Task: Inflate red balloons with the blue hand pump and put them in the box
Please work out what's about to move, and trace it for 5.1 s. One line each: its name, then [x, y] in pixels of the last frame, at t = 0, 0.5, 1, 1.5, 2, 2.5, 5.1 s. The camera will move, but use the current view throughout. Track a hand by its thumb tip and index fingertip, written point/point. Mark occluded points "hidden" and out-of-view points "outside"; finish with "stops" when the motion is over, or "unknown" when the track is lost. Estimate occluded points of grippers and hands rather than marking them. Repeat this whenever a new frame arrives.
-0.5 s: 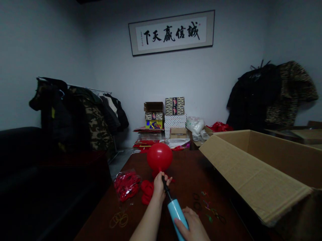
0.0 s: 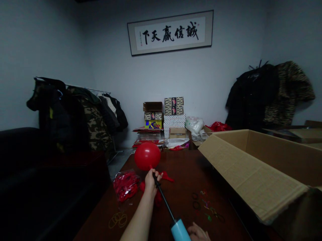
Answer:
inflated red balloon: [147, 156] [149, 155] [157, 159] [145, 154] [146, 155] [164, 161] [153, 153]
blue hand pump: [179, 229] [177, 221] [172, 205] [178, 213] [181, 218] [179, 206] [179, 221]
left hand: [154, 168]/[154, 172] [157, 169]/[158, 173] [161, 171]/[162, 176] [152, 165]/[153, 169] [154, 167]/[155, 171] [169, 175]/[170, 179] [161, 167]/[161, 171]

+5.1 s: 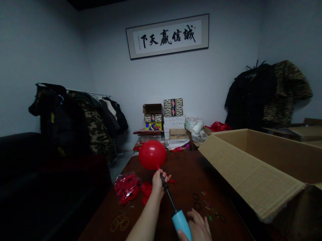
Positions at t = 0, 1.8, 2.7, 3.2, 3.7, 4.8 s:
inflated red balloon: [152, 155] [150, 156] [157, 157] [143, 157] [154, 157] [156, 149]
blue hand pump: [180, 222] [179, 219] [176, 212] [180, 228] [179, 219] [180, 220]
left hand: [161, 168]/[162, 173] [159, 167]/[160, 171] [162, 169]/[163, 174] [155, 166]/[156, 171] [163, 170]/[164, 175] [160, 163]/[161, 167]

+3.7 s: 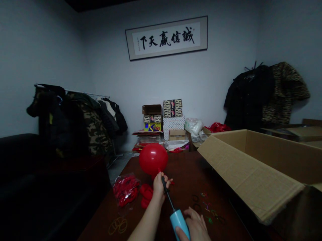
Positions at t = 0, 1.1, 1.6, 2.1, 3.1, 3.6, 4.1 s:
inflated red balloon: [153, 159] [156, 150] [146, 154] [162, 155] [147, 157] [144, 159] [173, 163]
blue hand pump: [178, 222] [179, 222] [180, 230] [181, 214] [184, 229] [183, 227] [183, 211]
left hand: [162, 171]/[163, 176] [160, 164]/[161, 168] [157, 165]/[158, 170] [169, 173]/[170, 178] [155, 167]/[155, 171] [158, 170]/[158, 173] [172, 177]/[174, 180]

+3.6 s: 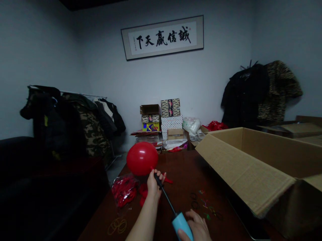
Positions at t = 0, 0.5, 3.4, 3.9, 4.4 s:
inflated red balloon: [142, 159] [170, 162] [162, 164] [144, 164] [151, 162]
blue hand pump: [181, 224] [181, 209] [174, 211] [176, 231] [177, 226]
left hand: [155, 169]/[155, 173] [170, 176]/[172, 179] [162, 173]/[164, 181] [150, 170]/[150, 176] [154, 172]/[155, 178]
right hand: [179, 229]/[184, 229] [181, 208]/[182, 210] [173, 212]/[175, 209] unknown

